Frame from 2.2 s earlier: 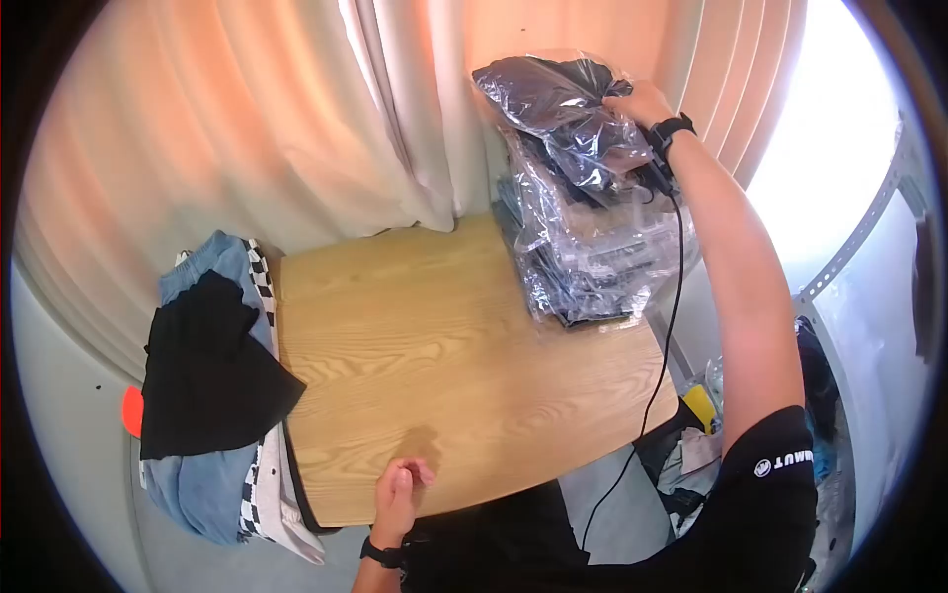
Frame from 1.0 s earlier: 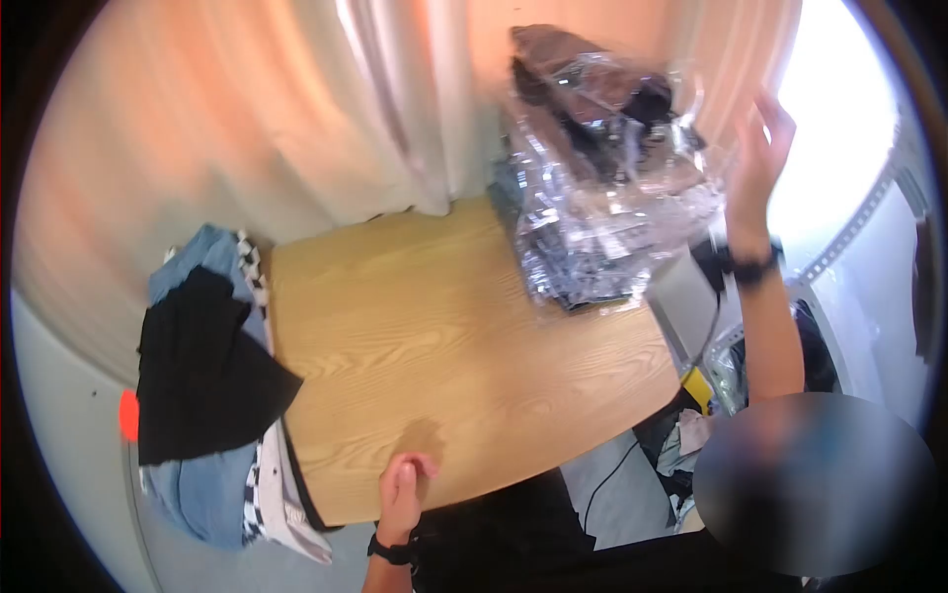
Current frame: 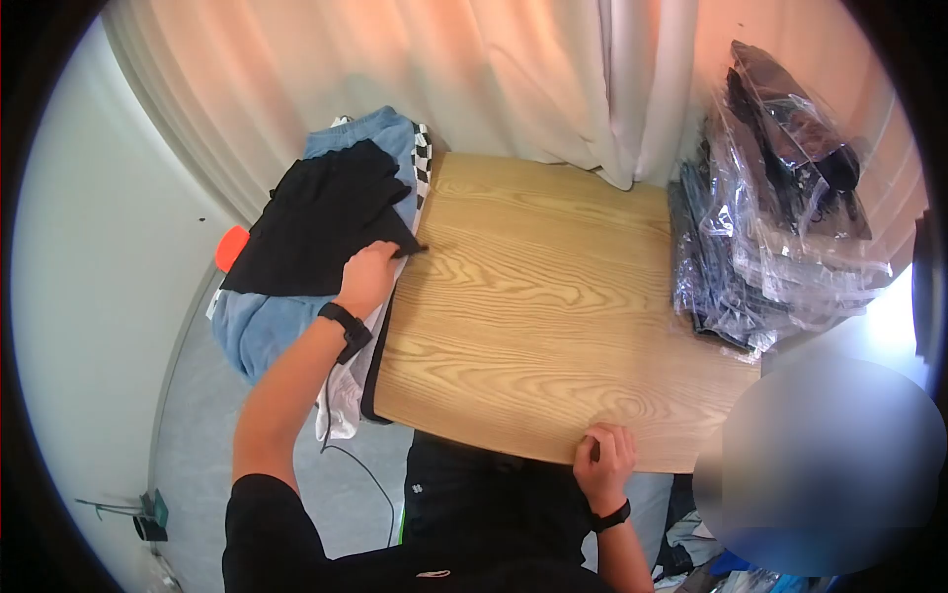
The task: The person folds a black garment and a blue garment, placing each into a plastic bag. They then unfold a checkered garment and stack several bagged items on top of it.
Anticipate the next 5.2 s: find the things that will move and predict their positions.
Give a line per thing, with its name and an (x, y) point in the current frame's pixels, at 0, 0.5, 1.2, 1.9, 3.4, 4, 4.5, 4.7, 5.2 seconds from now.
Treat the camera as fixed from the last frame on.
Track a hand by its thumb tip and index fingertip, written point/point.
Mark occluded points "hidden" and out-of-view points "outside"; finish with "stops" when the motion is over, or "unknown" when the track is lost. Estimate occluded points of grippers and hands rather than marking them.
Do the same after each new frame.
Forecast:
black shorts: (318, 225) (371, 245) (467, 379) (529, 316) (527, 364) (560, 398) (599, 375) stops
left hand: (395, 262)/(394, 246) (508, 259)/(503, 248) (419, 407)/(461, 343) (340, 312)/(351, 313) (463, 531)/(471, 503) (447, 264)/(460, 253) (531, 291)/(527, 268) (512, 284)/(500, 261) (509, 367)/(508, 351)
right hand: (593, 438)/(592, 433) (590, 439)/(590, 431) (590, 439)/(593, 406) (636, 381)/(653, 341) (654, 469)/(665, 446) (733, 417)/(723, 434) (697, 409)/(707, 398) (698, 412)/(725, 402) (709, 437)/(721, 415)

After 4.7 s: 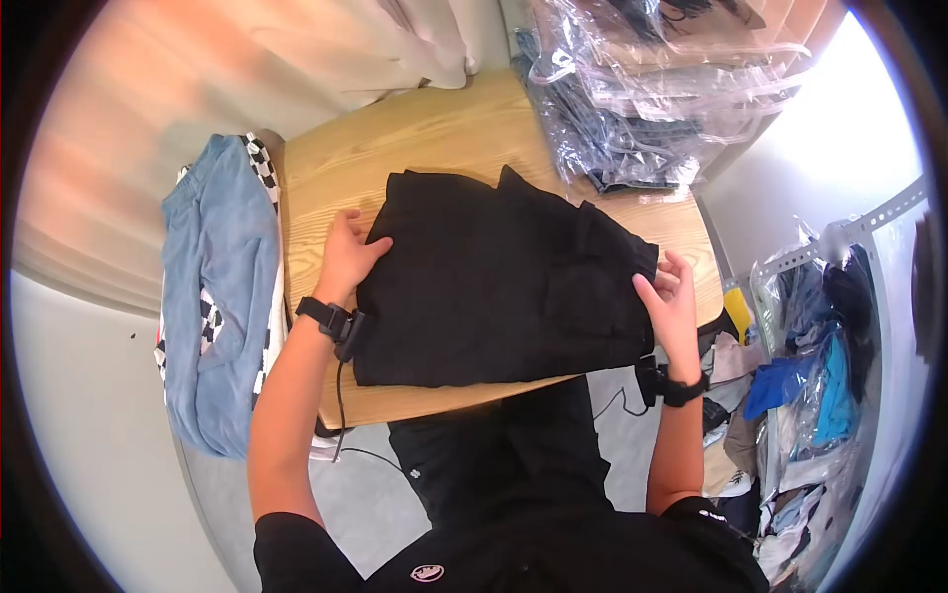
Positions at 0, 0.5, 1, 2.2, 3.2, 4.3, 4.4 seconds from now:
black shorts: (501, 282) (494, 290) (518, 320) (463, 313) (473, 309) (485, 268) (482, 268)
left hand: (381, 236)/(360, 220) (398, 325)/(398, 306) (398, 353)/(389, 342) (355, 307)/(329, 263) (398, 357)/(420, 351) (407, 362)/(418, 333) (383, 321)/(394, 293)
right hand: (640, 275)/(668, 252) (664, 299)/(670, 269) (625, 352)/(635, 327) (548, 263)/(537, 240) (584, 296)/(577, 257) (519, 371)/(521, 360) (512, 374)/(516, 364)

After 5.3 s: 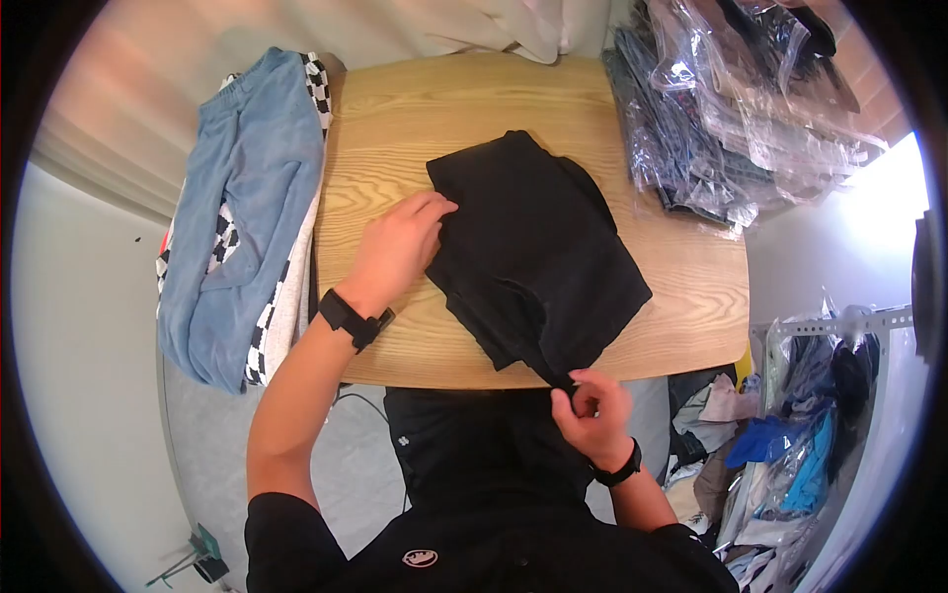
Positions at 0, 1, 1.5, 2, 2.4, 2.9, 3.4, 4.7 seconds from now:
black shorts: (533, 249) (530, 250) (516, 265) (513, 263) (539, 277) (539, 277) (539, 277) (408, 346)
clear plastic bag: hidden hidden hidden hidden hidden (901, 391) (905, 390) (491, 209)
left hand: (436, 227)/(448, 214) (424, 221)/(437, 213) (408, 251)/(429, 239) (499, 306)/(490, 231) (486, 304)/(483, 236) unknown
right hand: (555, 391)/(571, 375) (568, 375)/(556, 344) (556, 342)/(565, 307) (504, 336)/(526, 275) (789, 321)/(796, 311) (888, 412)/(895, 418) (895, 438)/(896, 433) (524, 328)/(515, 319)

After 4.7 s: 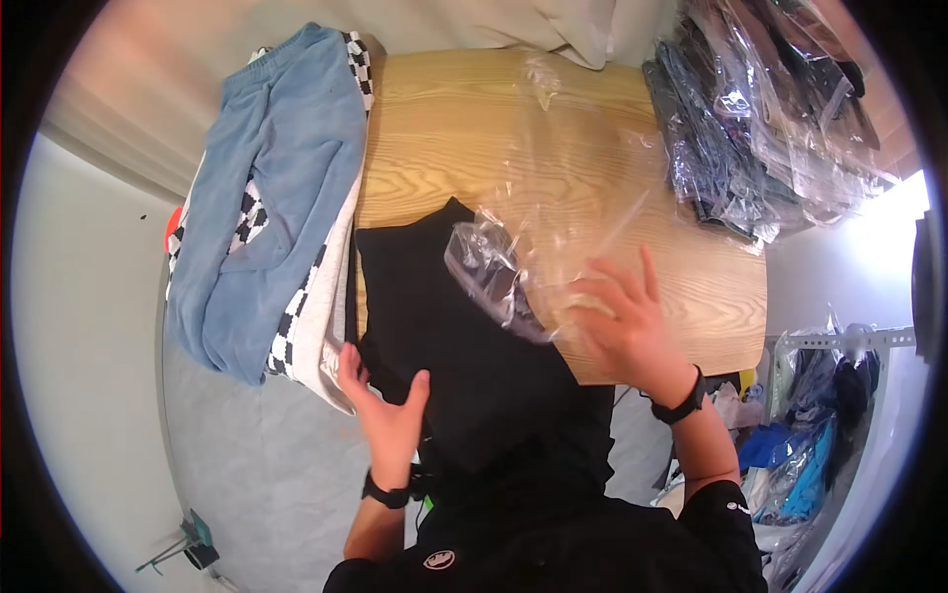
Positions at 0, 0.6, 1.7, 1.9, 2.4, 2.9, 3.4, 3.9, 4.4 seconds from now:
black shorts: (459, 341) (435, 393) (635, 387) (602, 398) (618, 360) (590, 305) (589, 295) (608, 284) (561, 252)
clear plastic bag: (555, 208) (563, 184) (576, 168) (572, 167) (586, 192) (543, 192) (544, 192) (600, 197) (534, 193)
left hand: (420, 375)/(347, 343) (405, 473)/(409, 418) (561, 251)/(558, 238) (566, 242)/(564, 234) (521, 295)/(559, 271) (516, 331)/(557, 295) (552, 309)/(581, 286) (552, 324)/(589, 287) (508, 332)/(536, 297)
right hand: (586, 326)/(579, 317) (615, 405)/(594, 394) (683, 385)/(662, 364) (668, 373)/(643, 354) (630, 332)/(595, 317) (669, 357)/(630, 339) (613, 385)/(625, 350) (617, 368)/(622, 332) (589, 320)/(571, 304)

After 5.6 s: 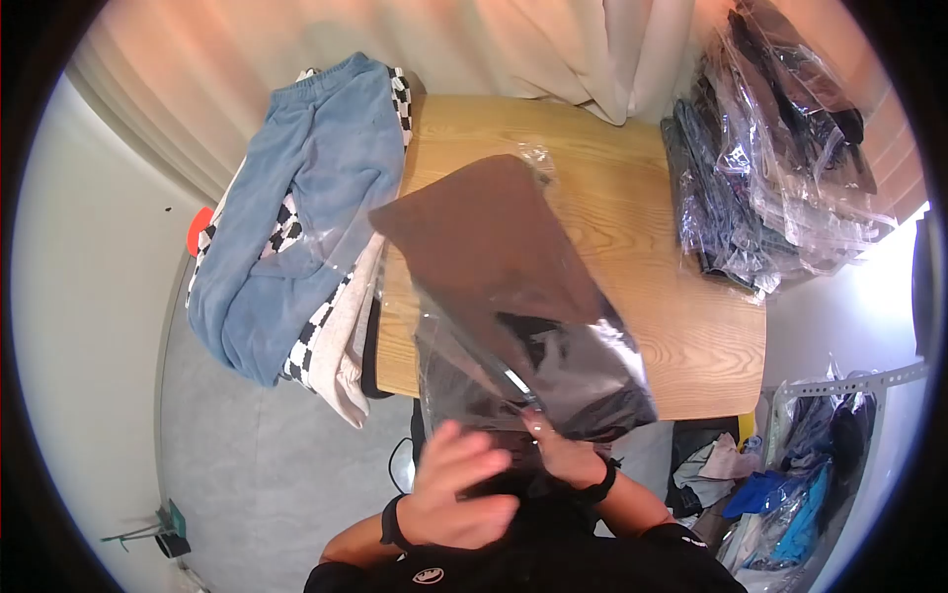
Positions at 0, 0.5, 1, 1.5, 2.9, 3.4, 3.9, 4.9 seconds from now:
black shorts: (511, 296) (794, 227) (823, 76) (822, 74) (831, 141) stops
clear plastic bag: (481, 289) (784, 215) (824, 80) (821, 79) (832, 144) stops
light blue pants: (299, 205) (299, 205) (299, 205) (299, 205) (299, 205) (291, 193) (292, 192) (530, 324)
left hand: (494, 502)/(500, 480) (466, 354)/(464, 340) (479, 346)/(479, 335) (481, 345)/(483, 339) (465, 342)/(463, 317) (388, 180)/(366, 162) (405, 112)/(404, 107) (351, 436)/(358, 429)
right hand: (516, 416)/(498, 409) (804, 346)/(800, 292) (871, 113)/(864, 104) (857, 111)/(851, 94) (659, 386)/(662, 358) (618, 388)/(624, 380) (629, 381)/(633, 374) (694, 361)/(699, 333)

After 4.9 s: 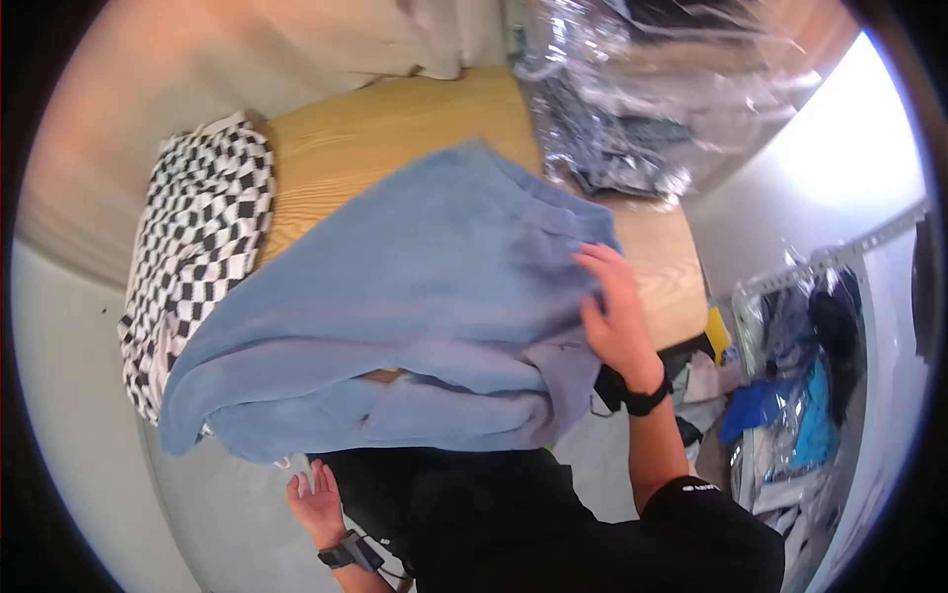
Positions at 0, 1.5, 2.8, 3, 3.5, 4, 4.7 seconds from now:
light blue pants: (415, 311) (402, 323) (453, 307) (456, 316) (442, 300) (405, 318) (462, 313)
left hand: (287, 474)/(296, 466) (185, 415)/(204, 383) (209, 320)/(199, 295) (251, 405)/(229, 367) (198, 375)/(182, 355) (178, 303)/(175, 296) (285, 449)/(270, 411)
right hand: (593, 298)/(584, 264) (654, 307)/(679, 275) stops

